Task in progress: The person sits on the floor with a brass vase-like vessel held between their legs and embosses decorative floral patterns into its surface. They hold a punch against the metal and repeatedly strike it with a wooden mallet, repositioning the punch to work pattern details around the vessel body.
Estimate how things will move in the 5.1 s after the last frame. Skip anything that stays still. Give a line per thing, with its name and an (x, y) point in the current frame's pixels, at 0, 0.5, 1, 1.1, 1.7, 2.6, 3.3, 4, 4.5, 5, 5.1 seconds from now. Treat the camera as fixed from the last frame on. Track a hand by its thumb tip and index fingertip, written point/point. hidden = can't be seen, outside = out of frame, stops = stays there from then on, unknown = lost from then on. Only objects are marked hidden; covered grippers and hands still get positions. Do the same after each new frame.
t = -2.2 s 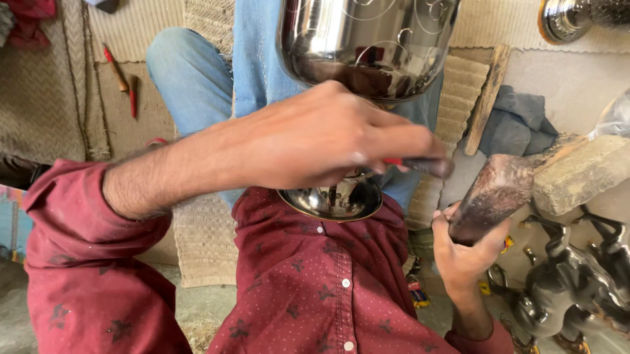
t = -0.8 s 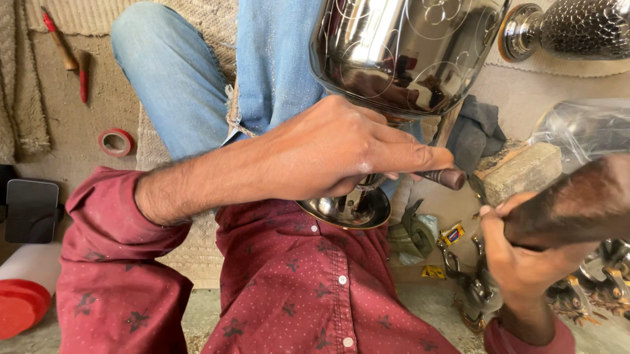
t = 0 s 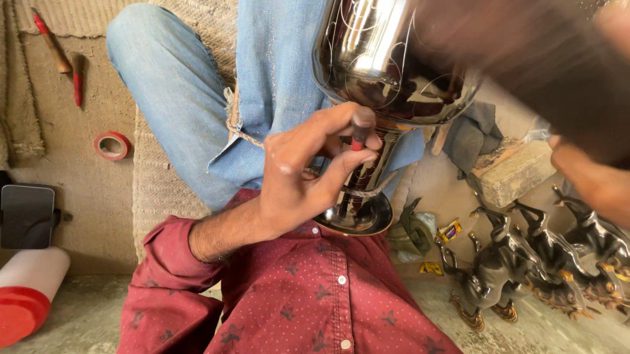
metal punch with red band: (358, 138) (330, 142) (318, 147) (311, 144) (252, 116) (434, 69) (425, 65) (420, 60) (417, 57) (433, 73) (431, 81)
dark wooden mallet stick: (546, 74) (459, 63) (421, 106) (422, 101) (381, 77) (484, 141) (506, 113) (439, 61) (518, 97) (519, 165) (520, 152)
left hand: (367, 150)/(361, 108) (347, 152)/(320, 128) (333, 156)/(295, 130) (330, 157)/(292, 129) (294, 127)/(246, 97) (400, 99)/(474, 59) (390, 74)/(470, 37) (353, 51)/(327, 4) (390, 70)/(441, 38) (402, 90)/(478, 57) (403, 90)/(479, 64)
right hand: (554, 134)/(565, 95) (559, 122)/(498, 59) (548, 114)/(441, 64) (548, 108)/(436, 59) (453, 130)/(459, 37) (412, 172)/(468, 149) (495, 143)/(549, 127) (505, 125)/(560, 82) (486, 146)/(550, 105) (473, 144)/(534, 135) (472, 143)/(527, 134)

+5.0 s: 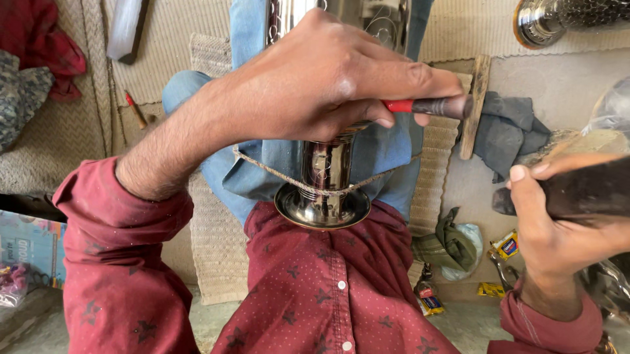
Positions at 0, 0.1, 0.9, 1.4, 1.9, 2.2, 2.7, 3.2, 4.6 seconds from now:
metal punch with red band: (411, 105) (411, 114) (392, 88) (364, 89) (338, 89) (324, 90) (350, 94) (378, 98) (402, 160)
dark wooden mallet stick: (586, 192) (584, 175) (598, 107) (436, 79) (443, 67) (495, 49) (460, 80) (545, 94) (460, 204)
left hand: (388, 126)/(452, 83) (388, 126)/(454, 90) (355, 104)/(395, 72) (327, 115)/(276, 86) (335, 105)/(286, 77) (334, 99)/(287, 78) (353, 96)/(334, 89) (369, 105)/(387, 83) (381, 157)/(437, 174)
right hand: (517, 170)/(599, 152) (515, 169)/(588, 153) (547, 160)/(554, 148) (543, 151)/(547, 122) (533, 144)/(540, 113) (534, 129)/(544, 95) (539, 138)/(556, 104) (528, 146)/(551, 113) (440, 181)/(476, 192)

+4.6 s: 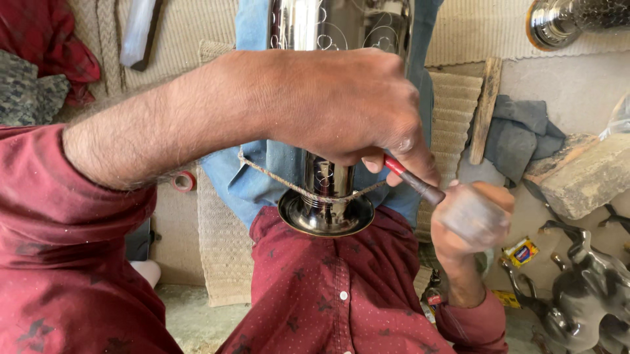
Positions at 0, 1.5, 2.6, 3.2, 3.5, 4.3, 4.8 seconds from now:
metal punch with red band: (404, 174) (389, 168) (239, 142) (161, 108) hidden hidden (183, 116)
dark wooden mallet stick: (471, 216) (539, 220) (538, 190) (394, 59) (361, 89) (345, 113) (532, 34)
left hand: (381, 170)/(442, 190) (362, 183)/(435, 163) (246, 155)/(233, 113) (194, 123)/(127, 81) (189, 132)/(102, 104) (194, 137)/(92, 118) (208, 125)/(149, 88)
right hand: (449, 191)/(489, 204) (463, 206)/(505, 202) (511, 161)/(517, 165) (474, 119)/(485, 113) (479, 124)/(492, 114) (474, 126)/(490, 105) (476, 137)/(494, 109)

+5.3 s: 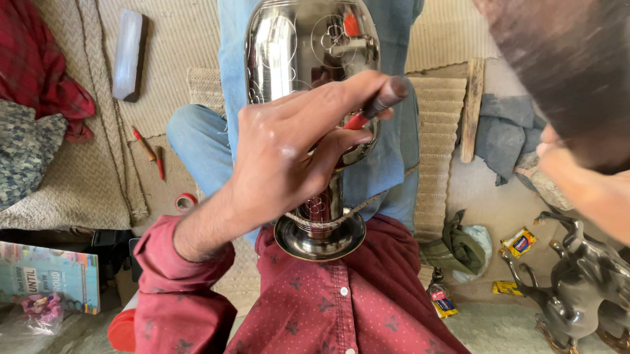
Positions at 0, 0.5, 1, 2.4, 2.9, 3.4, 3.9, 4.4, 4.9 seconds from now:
metal punch with red band: (364, 116) (391, 145) (387, 164) (358, 158) (393, 183) (392, 203) (388, 212) (403, 191) (397, 187)
dark wooden mallet stick: (576, 79) (527, 145) (480, 163) (579, 99) (550, 194) (513, 249) (489, 261) (515, 250) (472, 205)
left hand: (361, 127)/(383, 80) (372, 162)/(421, 123) (353, 176)/(424, 153) (353, 164)/(366, 144) (349, 181)/(423, 168) (370, 208)/(437, 210) (368, 211)/(429, 226) (376, 201)/(442, 208) (367, 195)/(444, 194)
right hand: (535, 146)/(555, 113) (480, 175)/(535, 147) (477, 187)/(530, 165) (559, 168)/(564, 171) (491, 202)/(530, 193) (449, 217)/(523, 226) (433, 217)/(459, 225) (441, 214)/(517, 229) (444, 213)/(506, 211)

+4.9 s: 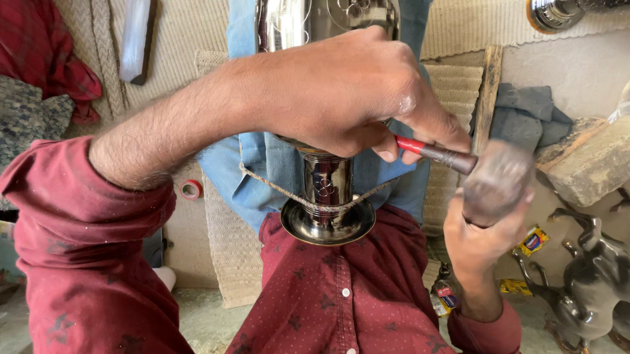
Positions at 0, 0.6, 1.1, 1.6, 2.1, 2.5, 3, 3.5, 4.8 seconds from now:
metal punch with red band: (423, 149) (375, 154) (342, 127) (257, 106) hidden hidden hidden (358, 215) (313, 233)
dark wooden mallet stick: (495, 187) (555, 232) (574, 170) (491, 59) (357, 112) (401, 155) (460, 126) (484, 206) (400, 233)
shiny vase with floral engraving: (327, 103) (327, 103) (327, 103) (327, 103) (327, 103) (327, 103) (327, 103) (327, 103) (324, 150)
left hand: (387, 161)/(481, 155) (341, 182)/(430, 160) (330, 144)/(383, 97) (269, 125)/(233, 84) (265, 160)/(227, 159) (288, 167)/(238, 164) (315, 171)/(293, 159) (340, 219)/(369, 215) (316, 248)/(315, 250)
right hand: (463, 197)/(536, 192) (480, 212)/(621, 229) (505, 172)/(586, 141) (472, 108)/(482, 102) (432, 94)/(436, 90) (514, 134)/(523, 132) (537, 179)/(548, 179) (466, 224)/(496, 223) (358, 260)/(368, 225)

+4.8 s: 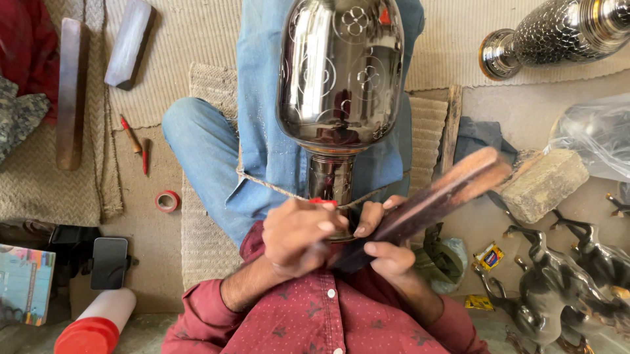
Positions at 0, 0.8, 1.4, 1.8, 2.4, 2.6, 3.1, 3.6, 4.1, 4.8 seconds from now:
metal punch with red band: (323, 204) (353, 94) (411, 123) (409, 127) (402, 125) (400, 125) (395, 124) (405, 131) (391, 115) (359, 118)
dark wooden mallet stick: (425, 208) (509, 249) (556, 197) (516, 152) (446, 98) (438, 103) (549, 115) (492, 143) (551, 125) (425, 102)
left hand: (323, 226)/(329, 221) (356, 116)/(352, 55) (397, 146)/(448, 100) (390, 150)/(445, 112) (345, 122)/(330, 107) (345, 125)/(313, 107) (375, 135)/(411, 102) (388, 147)/(438, 108) (383, 130)/(411, 98) (326, 124)/(286, 105)
right hand: (372, 246)/(385, 201) (393, 196)/(460, 173) (496, 200)/(582, 177) (521, 183)/(567, 173) (527, 149)/(581, 108) (526, 151)/(587, 105) (520, 176)/(584, 126) (502, 177)/(546, 167) (511, 161)/(519, 150) (468, 111)/(464, 88)

